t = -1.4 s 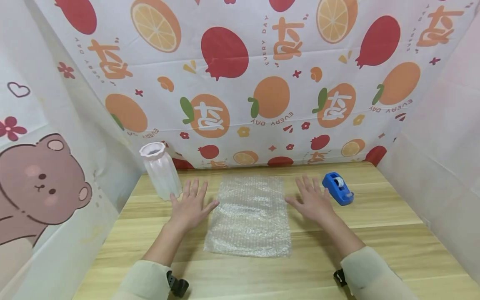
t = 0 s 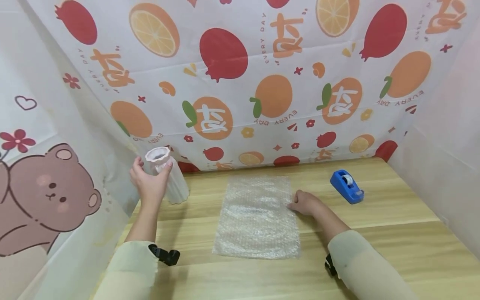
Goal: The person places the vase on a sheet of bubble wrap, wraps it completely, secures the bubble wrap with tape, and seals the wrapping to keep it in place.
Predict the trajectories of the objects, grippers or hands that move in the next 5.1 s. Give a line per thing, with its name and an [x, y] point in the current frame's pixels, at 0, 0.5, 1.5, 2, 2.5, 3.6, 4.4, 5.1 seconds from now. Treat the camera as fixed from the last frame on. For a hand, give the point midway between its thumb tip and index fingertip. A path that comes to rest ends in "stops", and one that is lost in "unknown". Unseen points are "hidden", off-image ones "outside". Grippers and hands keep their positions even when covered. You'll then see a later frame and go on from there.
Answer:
white ribbed vase: [169, 175] [169, 175] [169, 177] [166, 178] [170, 181] [211, 190] [241, 195] [255, 194]
left hand: [140, 158] [147, 155] [149, 157] [141, 161] [133, 167] [171, 178] [201, 182] [193, 181]
right hand: [280, 205] [282, 205] [283, 200] [283, 199] [283, 200] [279, 197] [260, 187] [270, 186]

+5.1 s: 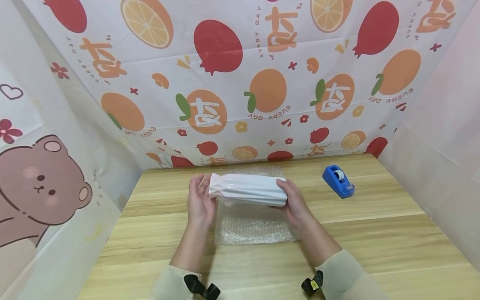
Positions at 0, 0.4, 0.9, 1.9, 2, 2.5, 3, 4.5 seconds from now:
white ribbed vase: [248, 189] [251, 192] [256, 202] [255, 210] stops
left hand: [186, 175] [200, 179] [212, 187] [216, 200] [216, 200] [217, 202] [211, 201] [234, 240]
right hand: [263, 181] [265, 183] [267, 191] [268, 201] [268, 201] [269, 201] [268, 202] [260, 228]

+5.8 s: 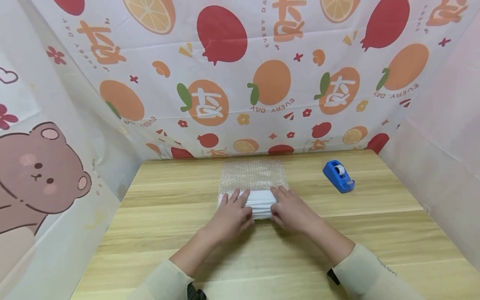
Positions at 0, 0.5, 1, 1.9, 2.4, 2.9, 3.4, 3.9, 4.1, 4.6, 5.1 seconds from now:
left hand: [238, 223] [237, 203] [233, 203] [244, 197] [238, 194] [238, 190] [238, 188] [237, 189] [237, 189] [237, 188] [244, 190]
right hand: [261, 217] [258, 206] [255, 202] [255, 200] [249, 195] [247, 191] [248, 187] [243, 195] [242, 192] [242, 188] [247, 191]

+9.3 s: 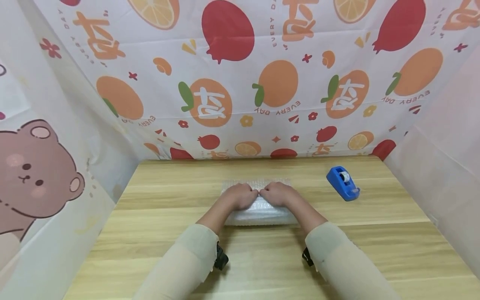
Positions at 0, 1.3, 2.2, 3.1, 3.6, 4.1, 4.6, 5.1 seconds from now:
left hand: [242, 192] [251, 204] [251, 217] [253, 214] [252, 208] [250, 200] stops
right hand: [248, 192] [251, 193] [251, 194] [246, 203] [248, 203] [247, 198] [248, 195] [249, 193]

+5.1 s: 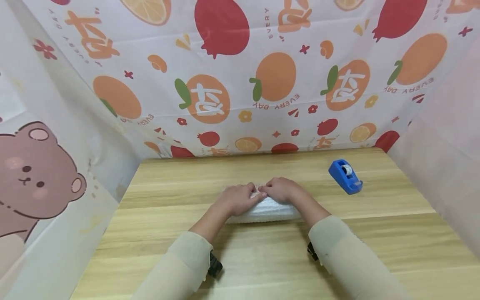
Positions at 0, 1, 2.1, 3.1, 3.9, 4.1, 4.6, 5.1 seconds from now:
left hand: [249, 194] [244, 210] [248, 197] [246, 190] [246, 195] [247, 200] [241, 207] [247, 216]

